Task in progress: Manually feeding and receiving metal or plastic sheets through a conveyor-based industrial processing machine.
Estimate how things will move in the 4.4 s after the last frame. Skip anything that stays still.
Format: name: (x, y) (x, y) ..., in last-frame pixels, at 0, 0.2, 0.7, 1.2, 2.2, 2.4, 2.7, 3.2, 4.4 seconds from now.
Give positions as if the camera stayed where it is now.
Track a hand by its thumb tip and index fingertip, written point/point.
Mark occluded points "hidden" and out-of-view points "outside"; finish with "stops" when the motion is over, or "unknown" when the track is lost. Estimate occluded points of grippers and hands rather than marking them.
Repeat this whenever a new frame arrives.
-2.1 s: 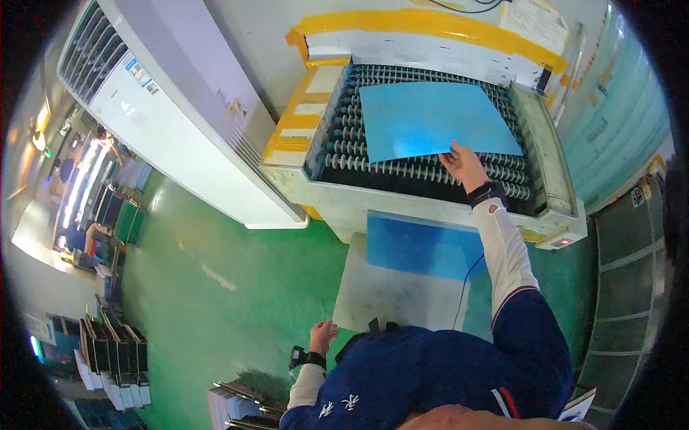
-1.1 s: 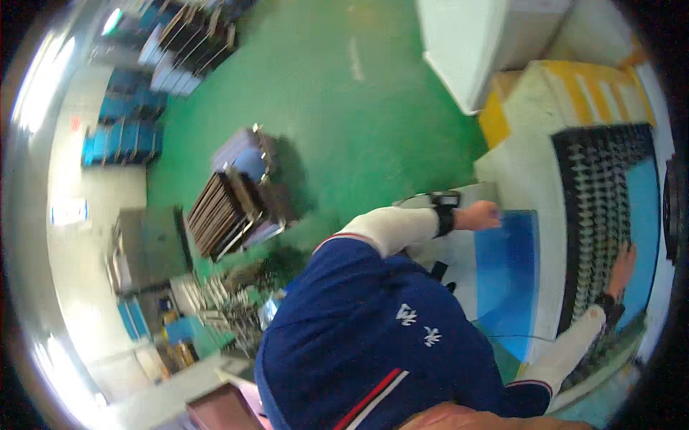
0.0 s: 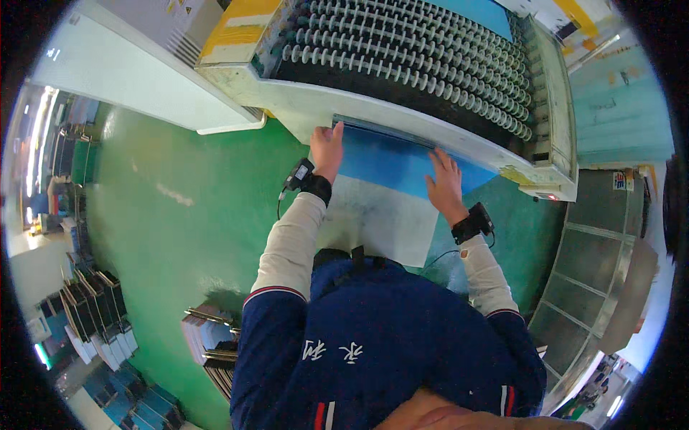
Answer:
blue metal sheet: (393, 163) (392, 168) (397, 189) (459, 100) (473, 7) stops
blue metal sheet: hidden hidden (412, 161) (412, 161) (412, 161) (412, 161) (405, 156) (404, 159) (404, 206)
left hand: (342, 126)/(331, 133) (340, 134)/(329, 141) (322, 181)/(318, 181) (304, 196)/(303, 198) (341, 143)/(333, 131) (346, 148)/(337, 133) (341, 142)/(331, 129) (341, 137)/(330, 130) (309, 182)/(312, 185)
right hand: (432, 177)/(434, 154) (429, 177)/(433, 154) (415, 188)/(416, 187) (500, 164)/(501, 155) (427, 152)/(420, 155) (428, 166)/(430, 153) (437, 167)/(438, 153) (437, 164)/(438, 156) (423, 201)/(426, 199)

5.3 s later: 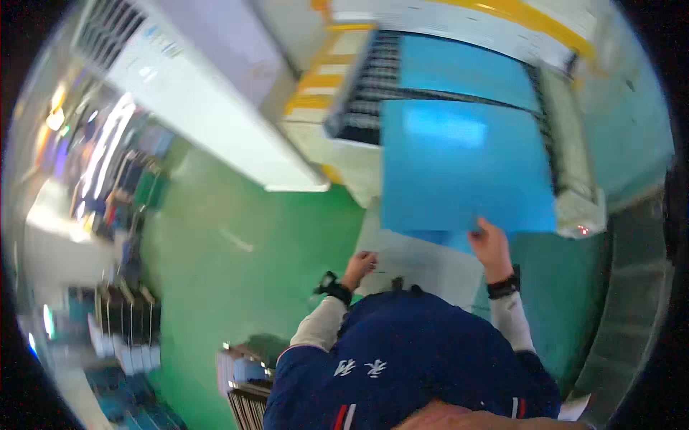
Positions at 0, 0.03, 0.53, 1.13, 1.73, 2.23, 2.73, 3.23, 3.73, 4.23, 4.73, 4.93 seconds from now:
blue metal sheet: (465, 167) (465, 163) (459, 121) (475, 135) (475, 132) (486, 72) stops
blue metal sheet: (441, 239) (441, 239) (441, 239) (441, 239) (441, 239) (441, 239) (452, 213) (448, 215) (446, 212) (437, 235) (447, 208) (487, 163)
left hand: (372, 251)/(373, 255) (374, 252)/(376, 256) (375, 258)/(375, 262) (372, 245)/(372, 249) (397, 196)/(390, 184) (397, 193)/(389, 183) (400, 192)/(390, 184) (400, 186)/(388, 181) (400, 183)/(394, 185) (389, 215)/(388, 214) (348, 227)/(351, 232) (344, 240)/(347, 246)
right hand: (478, 227)/(478, 220) (478, 226)/(478, 221) (480, 182)/(476, 182) (475, 183)/(469, 185) (472, 185)/(466, 185) (484, 218)/(488, 206) (485, 217)/(487, 205) (486, 215)/(488, 203) (487, 215)/(489, 203) (463, 233)/(465, 231) (495, 229)/(499, 229) (520, 228)/(520, 225)

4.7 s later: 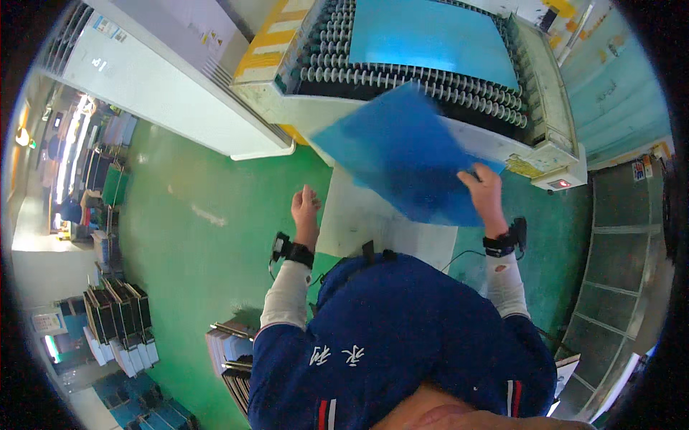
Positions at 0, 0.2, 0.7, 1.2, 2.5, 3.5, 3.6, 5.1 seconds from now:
blue metal sheet: (407, 156) (446, 106) (429, 127) (428, 120) (437, 92) (443, 87) (445, 87) (441, 65)
left hand: (306, 188)/(310, 193) (304, 202)/(308, 208) (331, 210)/(334, 215) (334, 215)/(337, 220) (334, 218)/(335, 221) (340, 159)/(338, 155) (341, 157)/(338, 151) (350, 150)/(339, 138)
right hand: (462, 176)/(466, 175) (489, 174)/(489, 170) (457, 187)/(456, 187) (442, 179)/(446, 192) (441, 146)/(439, 150) (436, 132)/(433, 132) (437, 136)/(434, 135) (476, 184)/(487, 174)

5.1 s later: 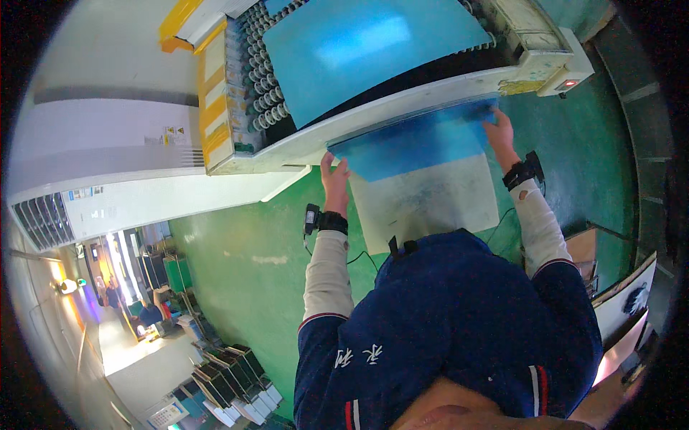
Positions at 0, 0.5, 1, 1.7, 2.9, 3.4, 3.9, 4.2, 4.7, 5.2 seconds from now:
blue metal sheet: (418, 142) (416, 150) (427, 182) (405, 142) (390, 103) (382, 97) (372, 81) (368, 78) (376, 71) (368, 65)
left hand: (345, 160)/(331, 153) (342, 160)/(337, 161) (355, 202)/(357, 201) (348, 221)/(359, 221) (370, 225)/(376, 227) (370, 228)/(376, 231) (371, 230)/(376, 232) (369, 230)/(375, 232) (366, 229)/(371, 231) (344, 173)/(339, 166)
right hand: (486, 124)/(492, 107) (470, 126)/(473, 113) (427, 176)/(428, 175) (466, 154)/(464, 146) (450, 141)/(448, 145) (442, 130)/(435, 130) (421, 118)/(419, 118) (417, 110)/(412, 112) (422, 102)/(419, 107) (420, 96)/(418, 100)

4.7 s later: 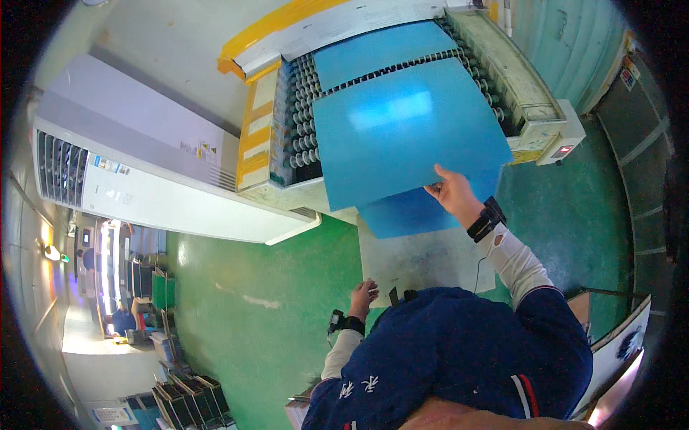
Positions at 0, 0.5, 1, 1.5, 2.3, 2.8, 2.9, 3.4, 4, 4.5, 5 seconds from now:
blue metal sheet: (407, 131) (403, 124) (380, 85) stops
blue metal sheet: (404, 216) (404, 216) (426, 204) (441, 196) (430, 223) (419, 233) (417, 235) (415, 236) (415, 234) (414, 233) (414, 254)
left hand: (369, 280)/(373, 283) (359, 222)/(355, 217) (360, 208)/(346, 198) (357, 208)/(347, 201) (364, 249)/(359, 247) (392, 302)/(383, 299) (404, 320)/(394, 318) (393, 338)/(380, 330) (389, 363)/(355, 359) (361, 326)/(332, 323) (317, 274)/(305, 277)
right hand: (437, 166)/(434, 170) (436, 159)/(433, 163) (475, 186)/(475, 181) (492, 183)/(497, 171) (439, 224)/(438, 212) (428, 235)/(432, 231) (429, 233)/(433, 228) (423, 208)/(419, 197) (421, 200)/(417, 185) (427, 196)/(424, 184) (435, 225)/(437, 217)

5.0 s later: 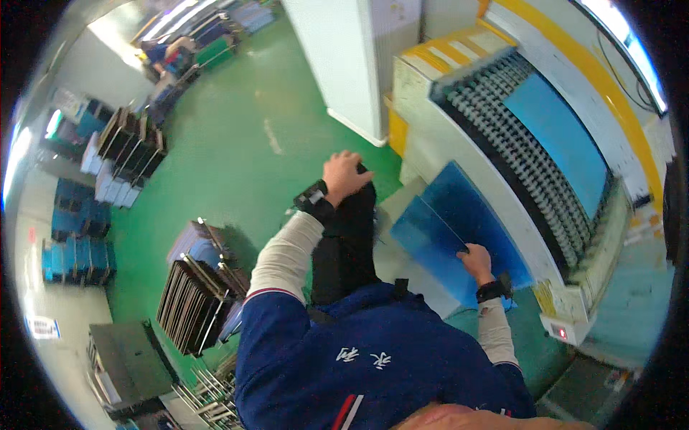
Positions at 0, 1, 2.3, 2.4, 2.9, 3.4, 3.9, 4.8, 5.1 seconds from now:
blue metal sheet: (444, 253) (553, 202) (564, 183) stops
blue metal sheet: (479, 220) (479, 220) (479, 220) (479, 220) (479, 220) (499, 228) (503, 237) (500, 231) (481, 230)
left hand: (375, 173)/(363, 163) (387, 161)/(376, 156) (385, 164)/(374, 158) (385, 164)/(374, 159) (384, 164)/(373, 159) (378, 166)/(366, 162) (378, 163)/(365, 159) (385, 164)/(378, 158) (435, 182)/(428, 174)
right hand: (464, 256)/(470, 253) (517, 266)/(517, 261) (529, 230)/(521, 228) (530, 230)/(521, 227) (494, 235)/(502, 229) (494, 242)/(503, 232) (496, 238)/(499, 237) (491, 244)/(497, 237) (484, 250)/(490, 245)

